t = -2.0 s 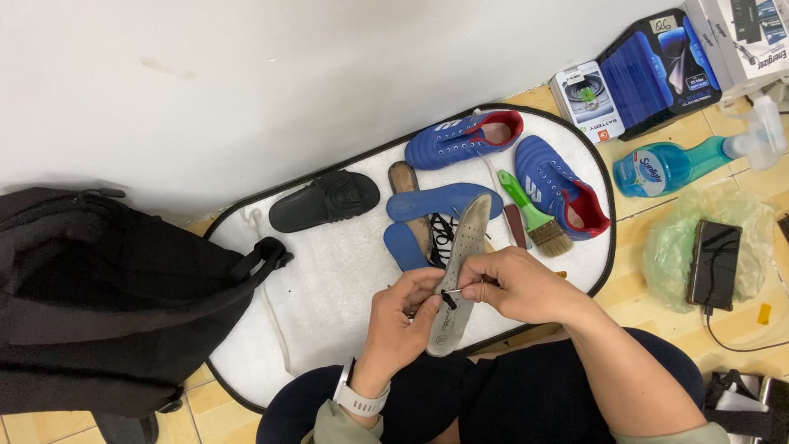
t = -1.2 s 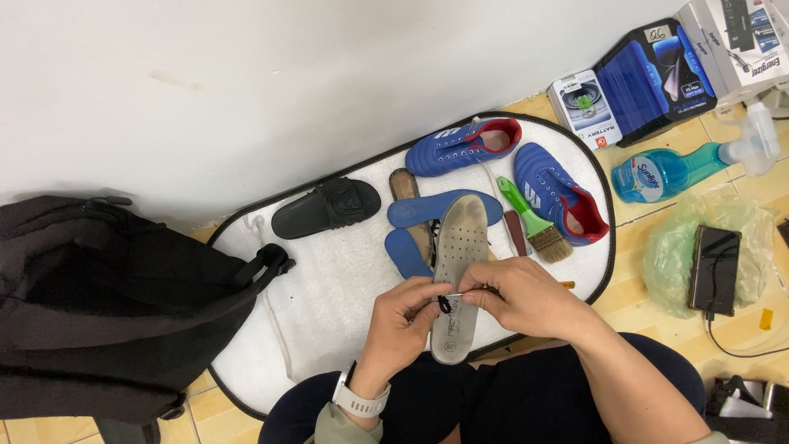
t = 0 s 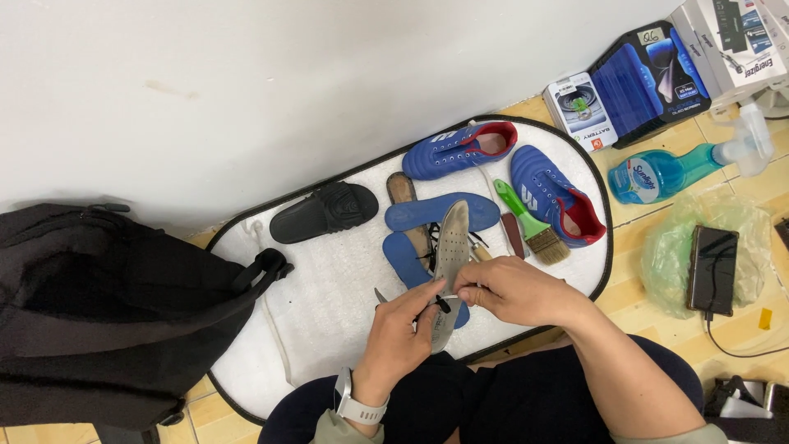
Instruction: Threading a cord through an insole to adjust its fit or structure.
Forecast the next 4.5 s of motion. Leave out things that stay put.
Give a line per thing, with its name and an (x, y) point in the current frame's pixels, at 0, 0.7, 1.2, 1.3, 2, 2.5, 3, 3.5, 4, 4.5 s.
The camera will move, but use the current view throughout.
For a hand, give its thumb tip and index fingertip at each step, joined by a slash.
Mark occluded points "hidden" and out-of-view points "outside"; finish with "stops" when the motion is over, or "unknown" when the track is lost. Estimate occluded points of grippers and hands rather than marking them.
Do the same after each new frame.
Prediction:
left hand: (435, 308)/(444, 279) (437, 309)/(444, 280) (433, 297)/(435, 281) (432, 296)/(439, 284) (423, 292)/(434, 282) (412, 300)/(434, 282) (416, 302)/(437, 284) (411, 302)/(436, 282) (431, 297)/(441, 282) (431, 298)/(444, 286)

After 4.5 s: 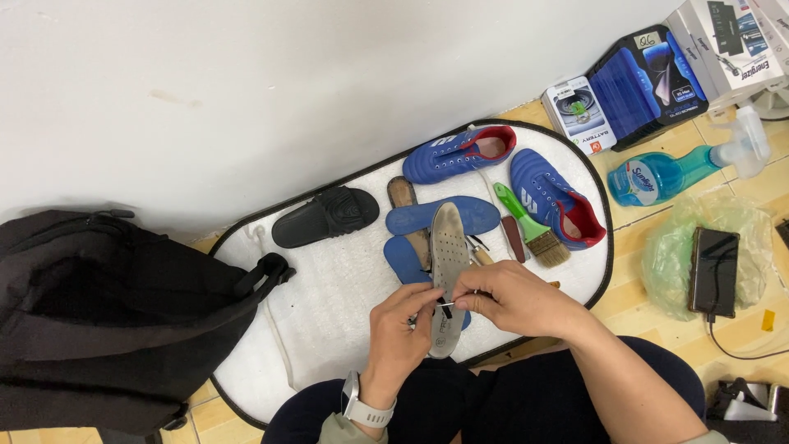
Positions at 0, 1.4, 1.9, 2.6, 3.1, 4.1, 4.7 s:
grey perforated insole: (449, 275) (451, 268) (449, 268) (453, 268) (451, 266) (403, 254) (404, 249)
black cord: (445, 308) (447, 316) (445, 314) (449, 316) (451, 305) (421, 273) (427, 274)
awl with metal tip: (452, 303) (455, 303) (458, 309) (454, 300) (461, 296) (423, 295) (421, 287)
left hand: (431, 301)/(444, 289) (425, 303)/(440, 287) (424, 300)/(437, 286) (427, 302)/(441, 288) (426, 302)/(439, 286) (407, 284)/(400, 266) (411, 287)/(406, 269)
right hand: (456, 304)/(457, 306) (460, 300)/(461, 305) (462, 308)/(465, 313) (457, 300)/(463, 305) (465, 298)/(470, 300) (429, 307)/(432, 298) (425, 295)/(429, 288)

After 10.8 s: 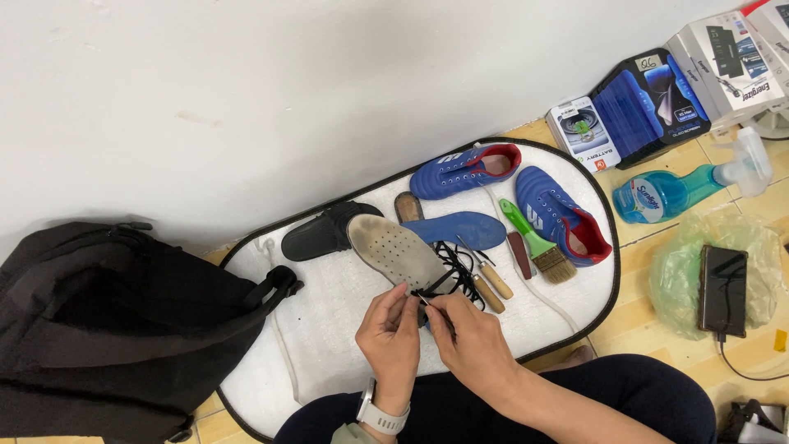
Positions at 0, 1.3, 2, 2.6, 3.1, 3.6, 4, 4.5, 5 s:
grey perforated insole: (403, 261) (443, 272) (447, 276) (454, 279) stops
black cord: (433, 286) (454, 331) (454, 334) (457, 337) (452, 337) (453, 338) (447, 333) (454, 336) (454, 337)
awl with metal tip: (429, 305) (459, 310) (458, 308) (464, 316) (459, 314) (461, 322) (469, 324) (463, 316) (461, 317)
left hand: (414, 298)/(407, 286) (430, 308)/(436, 296) (434, 312)/(441, 298) (434, 313)/(444, 305) (437, 314)/(448, 304) (435, 314)/(446, 304) (433, 312)/(443, 304) (438, 315)/(449, 305) (441, 316)/(449, 308)
right hand: (432, 316)/(433, 307) (460, 311)/(457, 316) (455, 310)/(457, 318) (464, 321)/(465, 324) (459, 315)/(463, 320) (462, 325)/(465, 326) (473, 327)/(476, 332) (465, 320)/(466, 323) (462, 321)/(468, 324)

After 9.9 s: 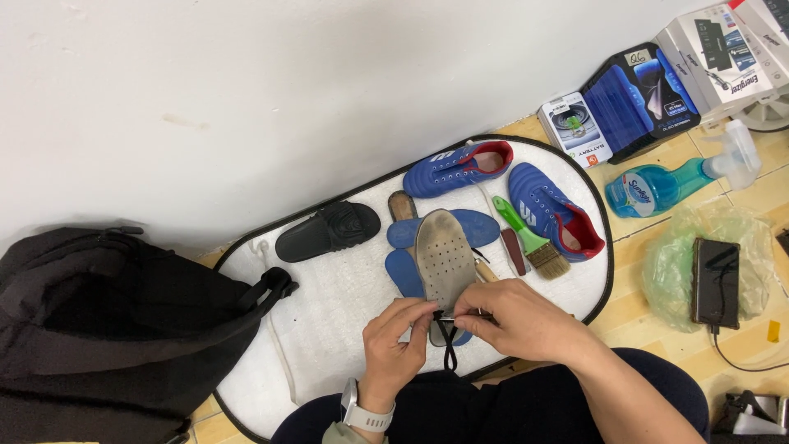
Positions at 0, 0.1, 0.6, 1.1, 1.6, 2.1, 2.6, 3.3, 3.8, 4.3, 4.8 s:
grey perforated insole: (445, 276) (445, 276) (448, 277) (447, 275) (448, 276) (451, 279) (425, 268) (434, 309) (413, 310) (404, 288) (388, 283)
black cord: (449, 344) (447, 345) (447, 345) (445, 346) (447, 345) (447, 345) (447, 333) (430, 325) (439, 304) (419, 293) (415, 290)
awl with metal tip: (452, 318) (452, 316) (451, 317) (453, 324) (456, 314) (452, 318) (487, 336) (472, 300) (474, 300) (473, 307) (442, 313)
left hand: (429, 312)/(437, 304) (428, 313)/(438, 305) (430, 313)/(438, 305) (429, 312)/(437, 304) (428, 313)/(438, 305) (430, 314)/(441, 305) (413, 303)/(410, 288) (432, 316)/(417, 314) (383, 307)/(408, 282) (377, 288)/(400, 270) (395, 299)/(386, 276)
right hand: (457, 323)/(460, 323) (457, 319)/(460, 322) (455, 320)/(461, 325) (458, 327)/(461, 329) (458, 319)/(462, 323) (455, 321)/(463, 325) (496, 337)/(501, 345) (450, 306)/(445, 307) (449, 302)/(443, 304) (450, 303)/(452, 310) (431, 316)/(431, 317)

